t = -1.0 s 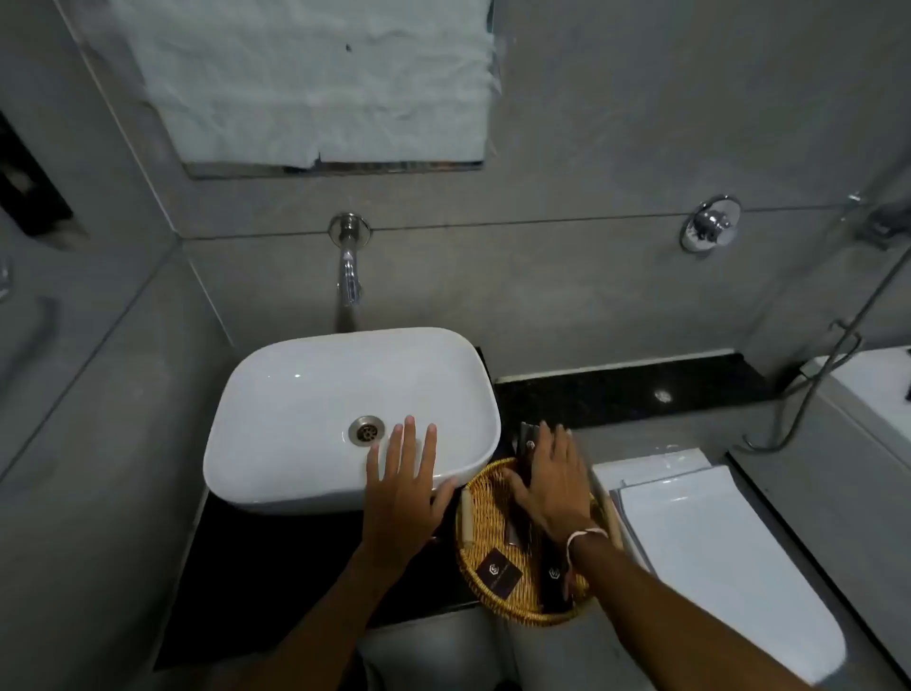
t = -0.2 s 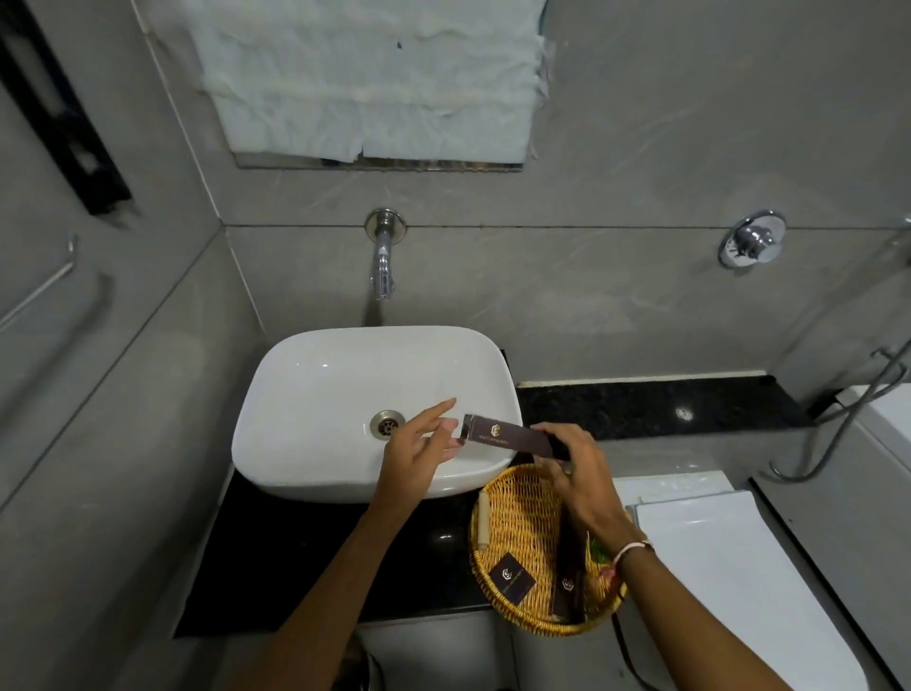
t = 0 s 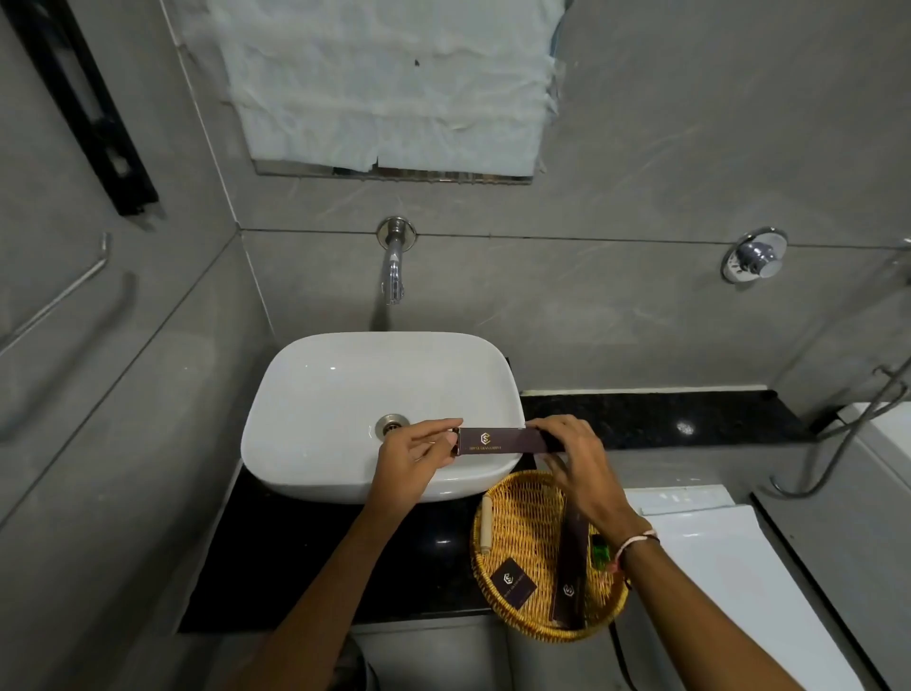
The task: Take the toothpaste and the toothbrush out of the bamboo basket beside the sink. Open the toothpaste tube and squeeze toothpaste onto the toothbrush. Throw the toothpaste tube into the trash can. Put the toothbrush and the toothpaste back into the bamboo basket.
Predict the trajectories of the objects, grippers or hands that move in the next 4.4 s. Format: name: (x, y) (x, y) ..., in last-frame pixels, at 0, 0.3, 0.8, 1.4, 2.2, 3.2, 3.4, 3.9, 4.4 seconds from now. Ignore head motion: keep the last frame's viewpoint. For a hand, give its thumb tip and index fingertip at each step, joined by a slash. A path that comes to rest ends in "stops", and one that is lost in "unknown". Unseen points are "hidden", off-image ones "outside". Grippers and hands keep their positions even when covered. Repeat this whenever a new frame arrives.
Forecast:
long dark brown cardboard box: (508, 440) (493, 437) (408, 382) (427, 372) (298, 681) hidden hidden hidden hidden
small toothpaste tube with red cap: hidden hidden (378, 446) (251, 537) outside outside outside (455, 531) (533, 519)
white toothbrush: hidden hidden hidden (281, 504) outside (282, 690) (303, 601) (522, 497) (550, 508)
left hand: (449, 437)/(453, 421) (435, 454)/(436, 433) (370, 420)/(394, 412) (261, 528)/(261, 527) outside outside outside/(203, 690) (456, 527)/(457, 515) (527, 505)/(526, 504)
right hand: (541, 457)/(532, 423) (534, 440)/(521, 406) (458, 341)/(430, 328) (475, 415)/(473, 384) outside outside (309, 654)/(302, 659) (518, 515)/(516, 541) (550, 518)/(551, 526)

